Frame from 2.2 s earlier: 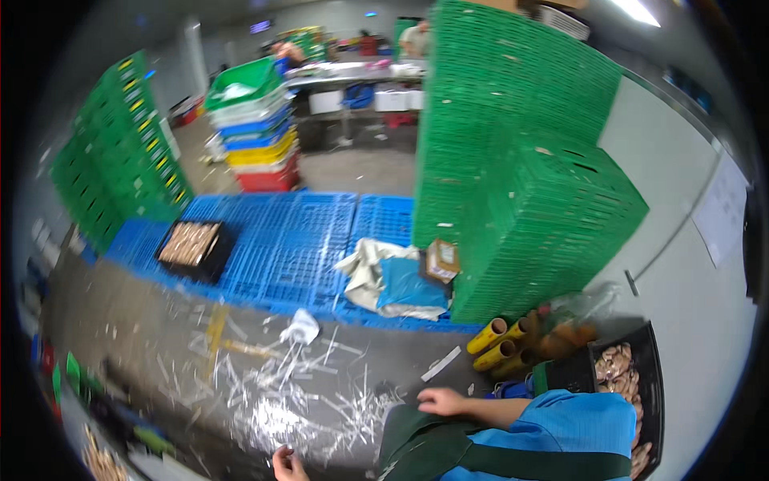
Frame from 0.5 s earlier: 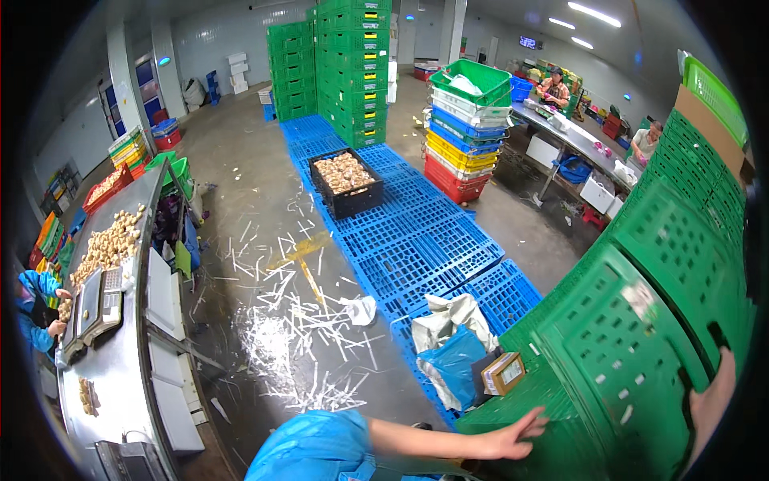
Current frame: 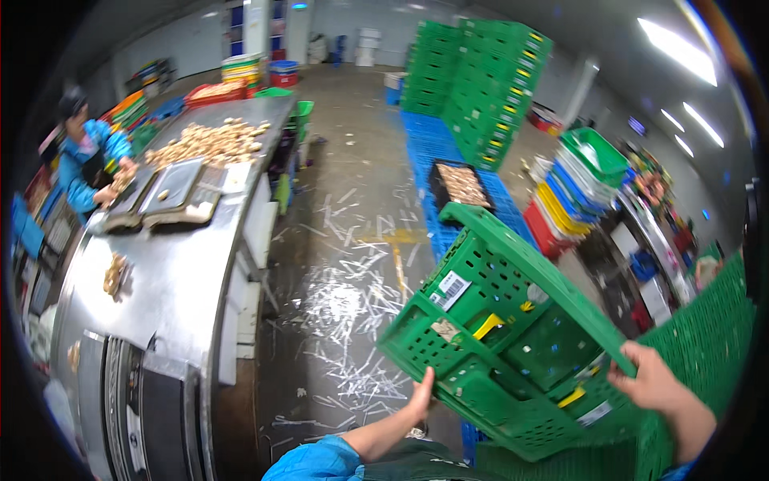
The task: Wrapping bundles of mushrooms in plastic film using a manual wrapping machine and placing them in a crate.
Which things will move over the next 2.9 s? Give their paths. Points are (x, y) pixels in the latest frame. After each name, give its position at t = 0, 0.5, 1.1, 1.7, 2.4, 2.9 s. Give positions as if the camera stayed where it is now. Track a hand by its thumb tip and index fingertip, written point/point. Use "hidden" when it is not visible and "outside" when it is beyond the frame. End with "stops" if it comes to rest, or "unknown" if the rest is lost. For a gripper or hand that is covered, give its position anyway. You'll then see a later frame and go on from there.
green folding crate: (511, 337) (379, 264) (344, 224) (354, 230) (308, 192) (324, 254)
left hand: (429, 368)/(431, 371) (390, 310)/(384, 303) (316, 267)/(316, 272) (327, 155)/(336, 163) (305, 78)/(322, 89) (310, 203)/(316, 207)
right hand: (605, 384)/(613, 371) (485, 305)/(487, 288) (415, 284)/(416, 261) (444, 277)/(453, 272) (319, 314)/(320, 302) (385, 385)/(385, 367)

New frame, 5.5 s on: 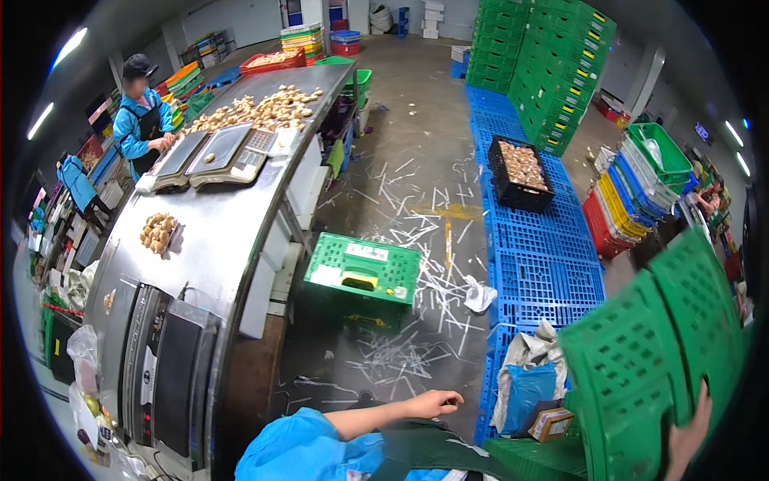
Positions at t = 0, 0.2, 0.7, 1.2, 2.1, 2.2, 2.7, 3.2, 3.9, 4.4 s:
green folding crate: hidden (531, 307) (357, 258) (358, 244) (357, 268) (359, 269) (351, 241) (343, 253) (296, 221) (296, 221)
left hand: (454, 409)/(460, 400) (401, 393)/(408, 384) (298, 330)/(297, 327) (355, 274)/(352, 259) (346, 308)/(343, 308) (346, 304)/(341, 303) (294, 282)/(293, 273) (282, 306)/(284, 305) (180, 440)/(170, 449) (192, 468)/(191, 474)

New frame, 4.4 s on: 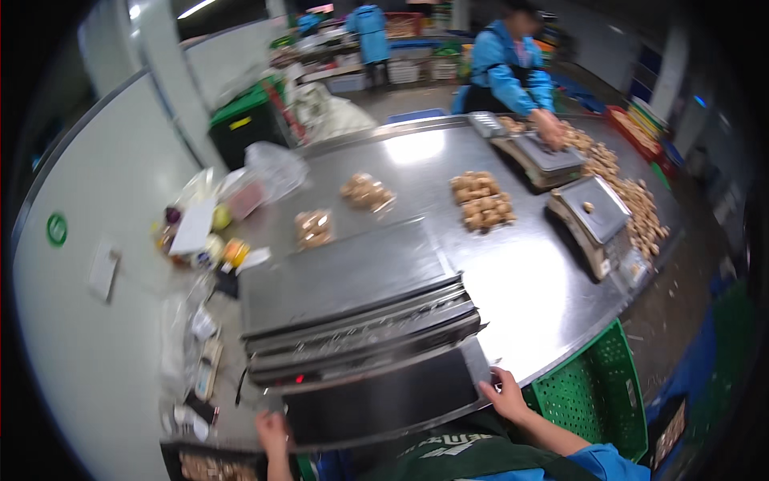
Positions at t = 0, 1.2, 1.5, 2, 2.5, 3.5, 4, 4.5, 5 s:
clear tray of mushrooms: (488, 213) (529, 295) (529, 294) (377, 267) (368, 277) (361, 282) (357, 280) (351, 282) (351, 282)
left hand: (275, 414)/(263, 408) (529, 321)/(508, 285) (530, 305)/(511, 274) (375, 279)/(344, 255) (361, 311)/(353, 283) (360, 316)/(349, 276) (361, 304)/(338, 258) (323, 308)/(313, 279) (302, 359)/(305, 354)
right hand: (488, 381)/(502, 363) (555, 284)/(566, 275) (546, 284)/(555, 271) (401, 251)/(420, 226) (398, 258)/(397, 237) (389, 256)/(387, 243) (382, 272)/(378, 248) (408, 280)/(404, 264) (455, 323)/(457, 319)

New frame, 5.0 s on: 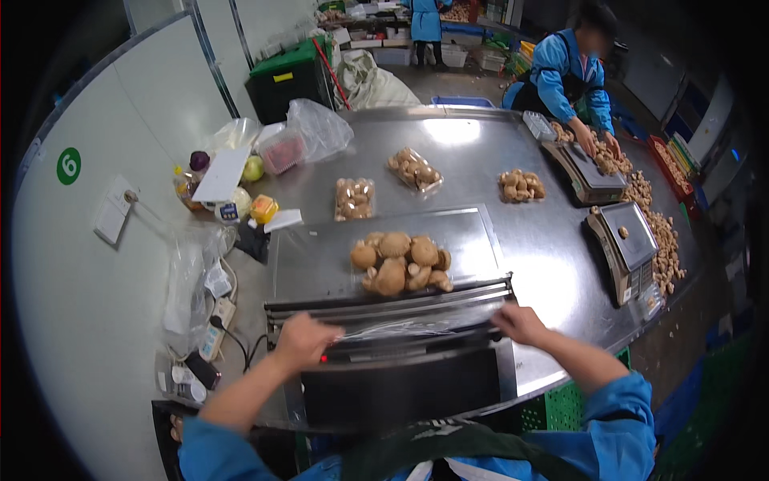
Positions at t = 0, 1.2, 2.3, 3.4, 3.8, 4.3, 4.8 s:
clear tray of mushrooms: (400, 263) (417, 384) outside (208, 431) hidden hidden hidden
clear tray of mushrooms: (521, 186) (521, 186) (521, 186) (521, 186) (521, 186) (533, 220) (559, 298)
clear plastic film: (411, 326) (417, 377) (425, 471) (412, 365) (407, 324) stops
left hand: (334, 338)/(339, 333) (367, 376)/(374, 388) (429, 477)/(443, 474) (198, 447)/(197, 447) (288, 419)/(286, 414) (470, 392)/(474, 388) (541, 369)/(543, 352)
right hand: (494, 320)/(495, 316) (468, 355)/(460, 371) (442, 456)/(431, 442) (356, 458)/(354, 445) (542, 316)/(545, 306) (524, 206)/(531, 197) (548, 291)/(559, 282)

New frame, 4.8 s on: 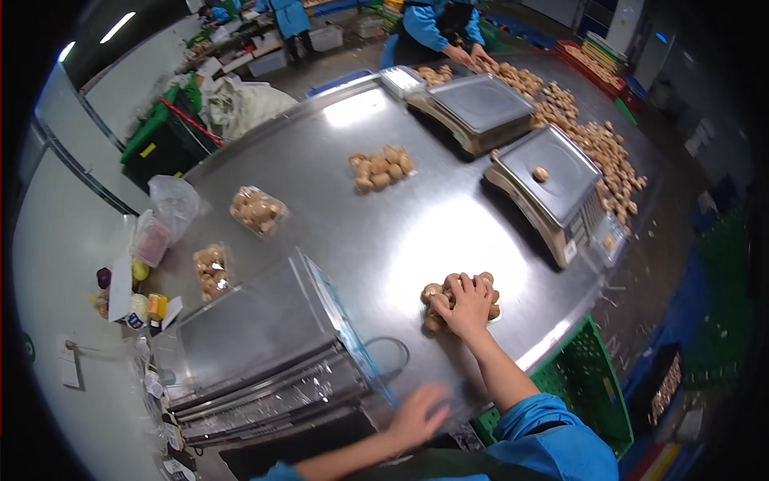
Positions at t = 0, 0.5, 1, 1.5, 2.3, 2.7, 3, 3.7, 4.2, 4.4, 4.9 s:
clear tray of mushrooms: (460, 302) (467, 302) (243, 338) (234, 347) (243, 364) (271, 442) (303, 446) outside outside outside outside
clear plastic film: (264, 400) (264, 400) (264, 400) (267, 395) (248, 355) (266, 430) (296, 441) (263, 403) stops
left hand: (444, 408)/(441, 387) (459, 307)/(423, 281) (217, 332)/(205, 316) (212, 409)/(222, 402) (209, 358)/(216, 352) (228, 429)/(244, 437) (263, 449)/(275, 455) outside outside outside outside
right hand: (441, 297)/(455, 279) (489, 291)/(502, 267) (245, 336)/(265, 299) (344, 363)/(327, 356) (275, 316)/(282, 318) (308, 395)/(321, 408) (353, 425)/(367, 427) outside outside outside outside

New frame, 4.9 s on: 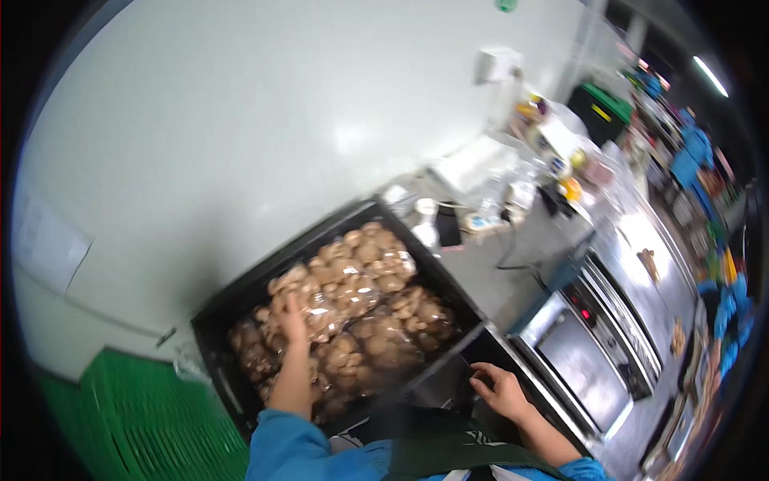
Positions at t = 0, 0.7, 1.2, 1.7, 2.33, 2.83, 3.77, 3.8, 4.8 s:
clear tray of mushrooms: (676, 337) (676, 337) (672, 331) (651, 385) (635, 423) (666, 322) (659, 306) (659, 306) (639, 354)
clear plastic film: (621, 337) (621, 337) (621, 337) (621, 337) (621, 337) (621, 337) (637, 337) (650, 332) (630, 351)
left hand: (289, 295)/(276, 300) (603, 412)/(606, 409) (592, 419)/(599, 414) (601, 419)/(606, 410) (639, 417)/(638, 394) (667, 309)/(657, 284) (619, 296)/(624, 296) (634, 286)/(635, 288) (616, 314)/(613, 327)
right hand: (472, 384)/(473, 368) (657, 390)/(657, 387) (679, 323)/(683, 323) (653, 379)/(655, 379) (641, 426)/(642, 430) (674, 322)/(674, 322) (655, 366)/(653, 367) (667, 366)/(663, 368) (656, 362)/(642, 369)

